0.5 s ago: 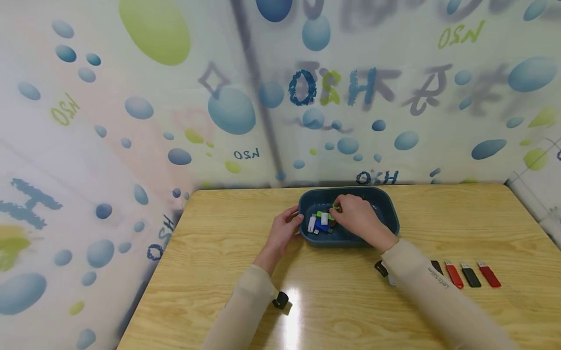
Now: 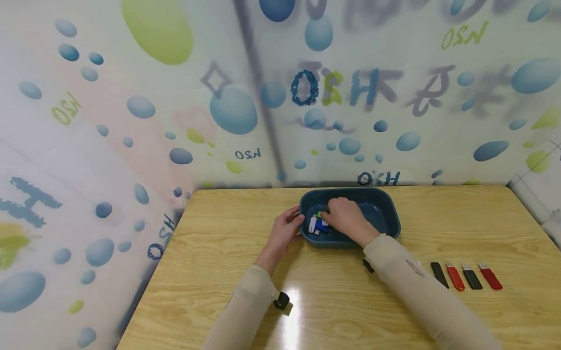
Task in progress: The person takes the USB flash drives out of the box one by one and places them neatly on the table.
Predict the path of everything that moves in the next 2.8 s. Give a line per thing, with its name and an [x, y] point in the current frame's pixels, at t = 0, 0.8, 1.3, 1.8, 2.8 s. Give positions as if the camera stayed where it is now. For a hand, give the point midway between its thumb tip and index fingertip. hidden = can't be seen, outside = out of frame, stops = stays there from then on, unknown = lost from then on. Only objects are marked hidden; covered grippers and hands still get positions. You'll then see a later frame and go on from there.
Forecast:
white USB flash drive: hidden hidden [333, 209] [359, 207] [443, 210]
right hand: [322, 217] [319, 220] [329, 211] [354, 208] [436, 213]

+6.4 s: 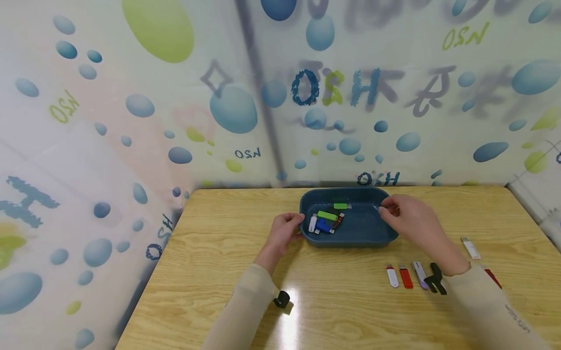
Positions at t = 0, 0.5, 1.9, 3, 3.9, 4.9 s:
dark red and silver USB flash drive: [338, 222] [338, 222] [343, 218] hidden [374, 208] [433, 222]
right hand: [377, 211] [347, 211] [346, 224] [344, 222] [365, 213] [426, 219]

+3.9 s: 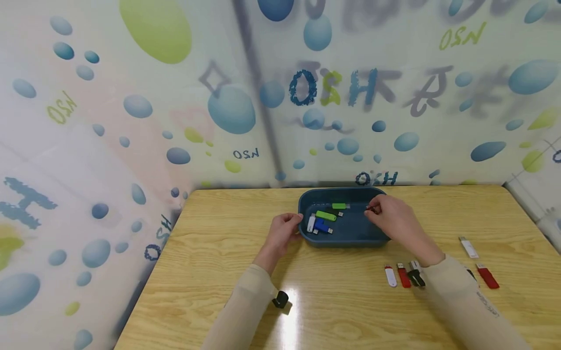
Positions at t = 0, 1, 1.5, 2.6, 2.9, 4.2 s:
dark red and silver USB flash drive: [372, 208] [431, 222] [445, 231] hidden hidden [454, 250]
right hand: [363, 212] [423, 219] [441, 227] [446, 246] [446, 249] [359, 219]

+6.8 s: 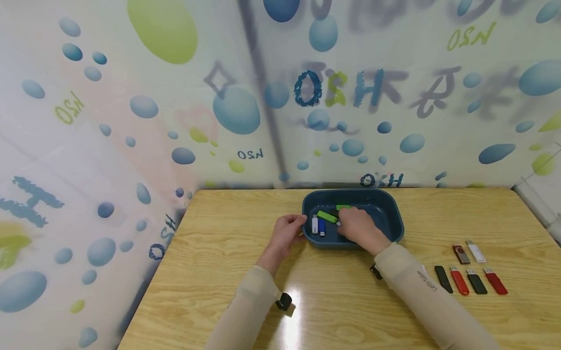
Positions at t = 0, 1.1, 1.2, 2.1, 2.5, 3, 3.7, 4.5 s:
blue USB flash drive: hidden [364, 214] [367, 214] [411, 218] [430, 227] [441, 233] [443, 244] [442, 247]
right hand: [337, 227] [356, 218] [359, 217] [403, 223] [423, 231] [437, 238] [438, 252] [439, 254]

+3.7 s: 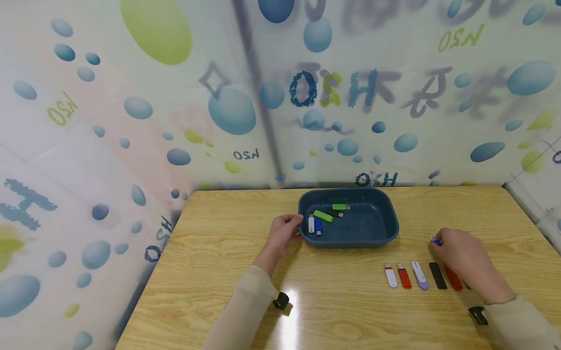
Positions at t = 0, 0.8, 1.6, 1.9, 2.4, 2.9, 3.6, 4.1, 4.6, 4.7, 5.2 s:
right hand: [432, 249] [432, 251] [433, 244] [416, 222] [361, 215] [323, 224] [315, 230] stops

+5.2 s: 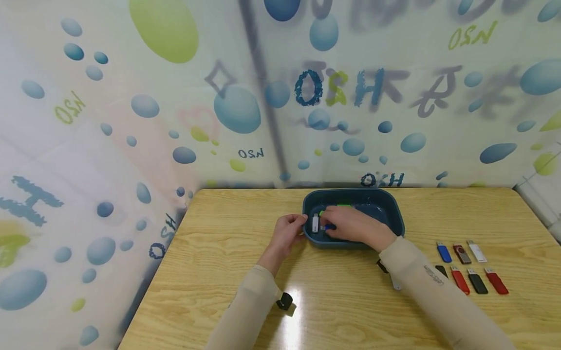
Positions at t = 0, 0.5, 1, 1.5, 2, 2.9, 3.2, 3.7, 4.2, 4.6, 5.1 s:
blue USB flash drive: [330, 227] [346, 222] [386, 215] [418, 224] [434, 233] [432, 243] [430, 246] [426, 248] [425, 248] [426, 248] [428, 253]
right hand: [321, 230] [337, 225] [379, 220] [412, 228] [428, 236] [426, 244] [423, 248] [423, 254] [423, 254] [422, 254] [439, 227]

